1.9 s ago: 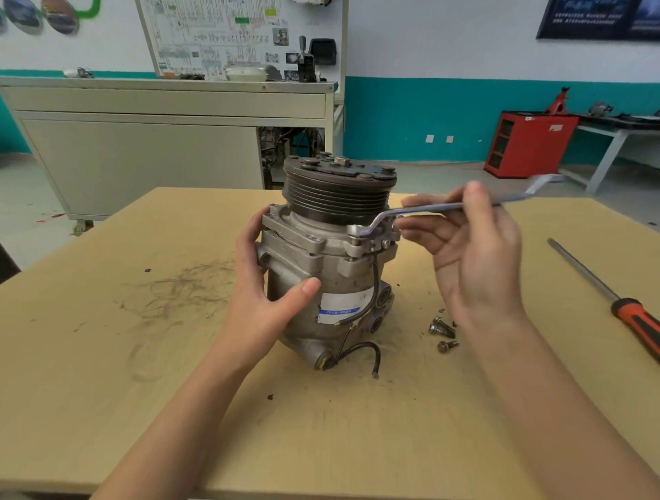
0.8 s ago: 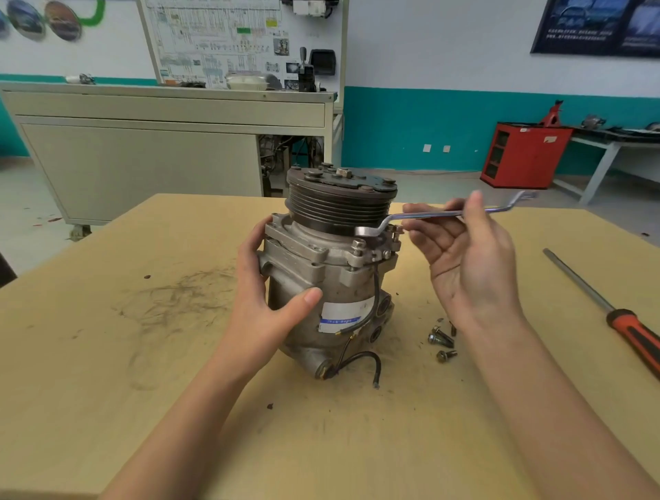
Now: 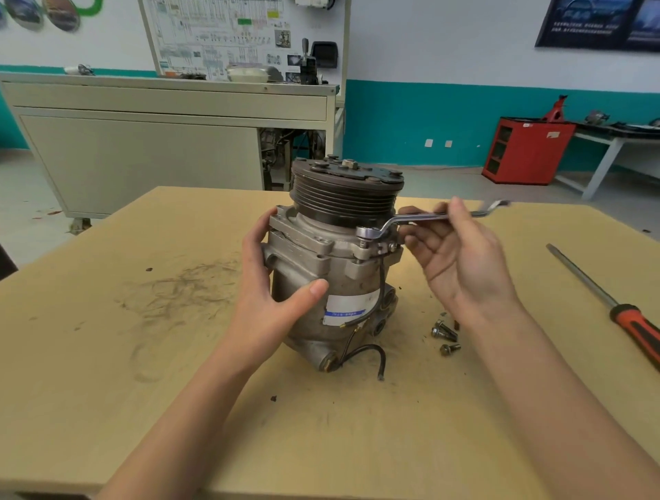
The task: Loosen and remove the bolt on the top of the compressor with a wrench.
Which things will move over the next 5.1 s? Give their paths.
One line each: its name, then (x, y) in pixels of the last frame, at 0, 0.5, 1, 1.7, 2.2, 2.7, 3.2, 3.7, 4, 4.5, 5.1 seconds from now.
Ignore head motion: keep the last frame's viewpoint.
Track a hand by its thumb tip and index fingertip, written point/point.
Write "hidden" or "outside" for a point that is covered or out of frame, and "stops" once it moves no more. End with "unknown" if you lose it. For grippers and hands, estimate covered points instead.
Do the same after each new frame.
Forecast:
silver offset ring wrench: (438, 216) (492, 231) (434, 215) (423, 244) (438, 238) (439, 283) outside hidden hidden hidden (479, 307)
steel hex bolt: (364, 242) (363, 241) (364, 240) (365, 239) (380, 228) hidden hidden hidden hidden hidden (441, 312)
right hand: (454, 197)/(433, 209) (498, 199)/(472, 210) (451, 197)/(432, 208) (370, 239)/(370, 229) (392, 219)/(391, 221) (406, 256)/(397, 256) outside unknown

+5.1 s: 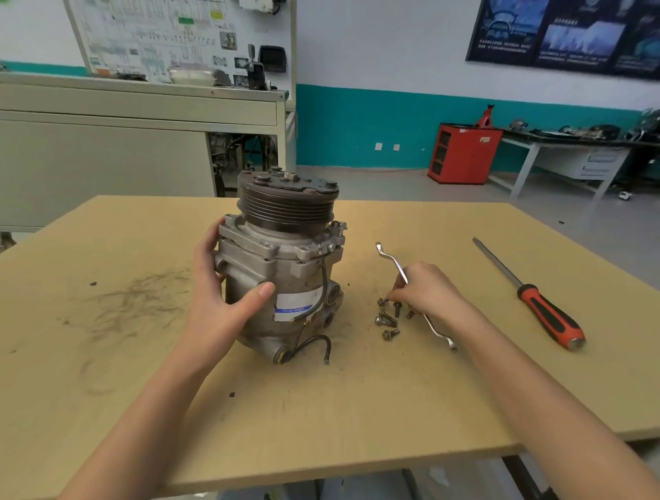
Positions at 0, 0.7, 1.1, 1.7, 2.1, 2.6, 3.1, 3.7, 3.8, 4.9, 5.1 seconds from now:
silver offset ring wrench: (415, 296) (426, 212) (415, 217) (392, 288) (349, 229) (366, 236) (386, 252) (316, 338) (319, 339) (363, 233) (375, 258)
steel hex bolt: (341, 229) (341, 229) (341, 229) (296, 254) (279, 260) (266, 259) (259, 261) (259, 261) (259, 261) (271, 260) (270, 260)
left hand: (268, 286)/(225, 216) (230, 274)/(220, 207) (206, 250)/(201, 217) (323, 273)/(219, 173) (298, 272)/(207, 168) (287, 271)/(215, 203) (285, 270)/(220, 201) stops
right hand: (389, 296)/(393, 299) (442, 195)/(412, 201) (427, 192)/(378, 211) (377, 262)/(345, 254) (363, 212)/(341, 225) (392, 208)/(343, 228) (351, 236)/(330, 228) (280, 299)/(283, 280) (284, 302)/(283, 282) (358, 219)/(333, 226) (364, 238)/(337, 241)

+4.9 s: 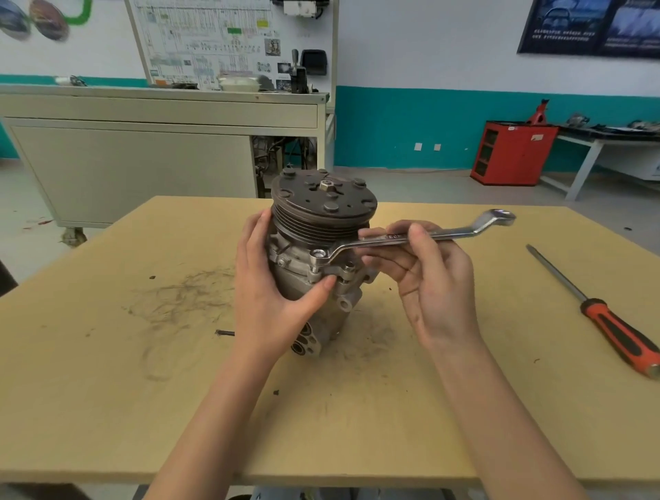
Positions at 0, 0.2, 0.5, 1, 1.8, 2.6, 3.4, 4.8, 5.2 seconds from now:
silver offset ring wrench: (415, 238) (429, 264) (438, 250) (412, 318) (454, 239) (407, 310) (445, 248) (396, 249) (418, 281)
right hand: (409, 223)/(383, 230) (419, 244)/(389, 246) (435, 235)/(408, 235) (365, 281)/(345, 265) (433, 218)/(407, 224) (369, 279)/(354, 263) (429, 228)/(397, 235) (399, 240)/(379, 244) (405, 261)/(387, 254)

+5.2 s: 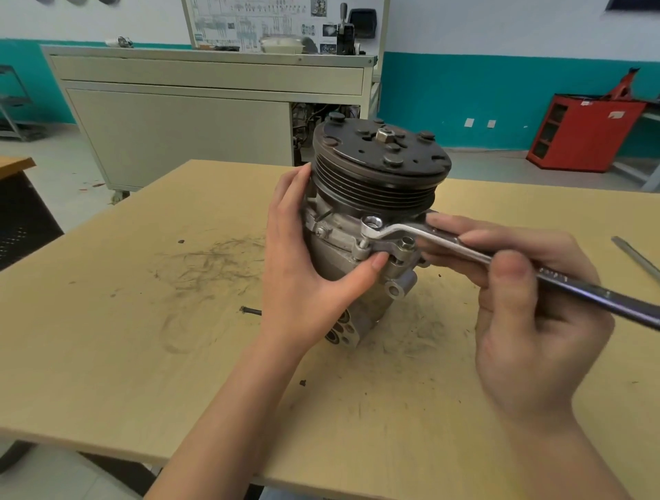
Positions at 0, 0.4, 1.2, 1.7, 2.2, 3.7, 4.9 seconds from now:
silver offset ring wrench: (521, 270) (474, 224) (498, 239) (525, 269) (472, 226) (495, 236) (441, 207)
right hand: (502, 239)/(473, 228) (476, 211)/(450, 217) (484, 221)/(461, 227) (523, 239)/(476, 232) (480, 213)/(443, 216) (478, 213)/(456, 227) (366, 222)/(364, 217)

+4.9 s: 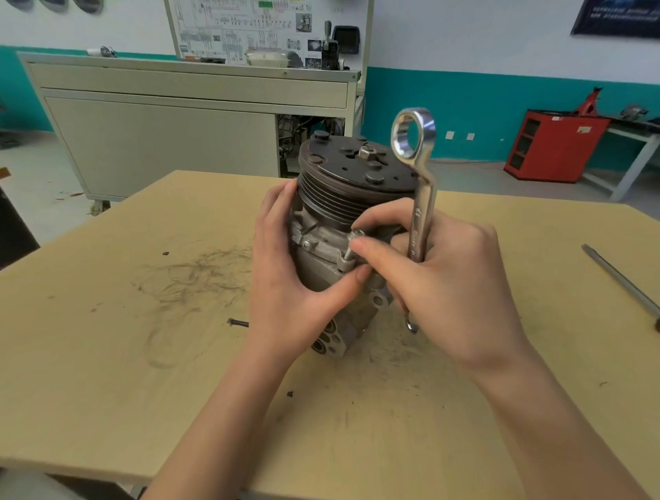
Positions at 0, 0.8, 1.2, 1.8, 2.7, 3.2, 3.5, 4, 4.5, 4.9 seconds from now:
silver offset ring wrench: (420, 222) (513, 309) (517, 269) (496, 239) (500, 251) (521, 264) (521, 299) (516, 229) (518, 275) (518, 222)
steel hex bolt: (353, 245) (484, 322) (490, 322) hidden hidden hidden hidden hidden hidden hidden
right hand: (350, 236)/(348, 231) (479, 315)/(486, 323) (484, 253)/(487, 280) (488, 226)/(460, 215) (472, 238)/(456, 239) (509, 238)/(491, 229) (481, 264)/(456, 262) (506, 208)/(470, 217) (483, 248)/(465, 248) (503, 203)/(472, 217)

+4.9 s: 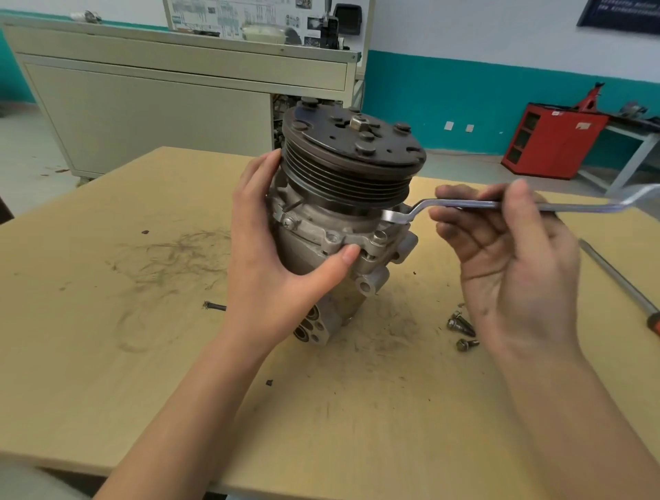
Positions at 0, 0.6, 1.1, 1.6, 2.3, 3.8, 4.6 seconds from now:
silver offset ring wrench: (521, 206) (445, 221) (520, 268) (521, 220) (512, 213) (494, 201) (467, 213)
right hand: (506, 185)/(471, 199) (442, 208)/(428, 215) (489, 240)/(475, 241) (515, 197)/(474, 209) (494, 195)/(467, 206) (493, 185)/(466, 191) (472, 199)/(440, 206)

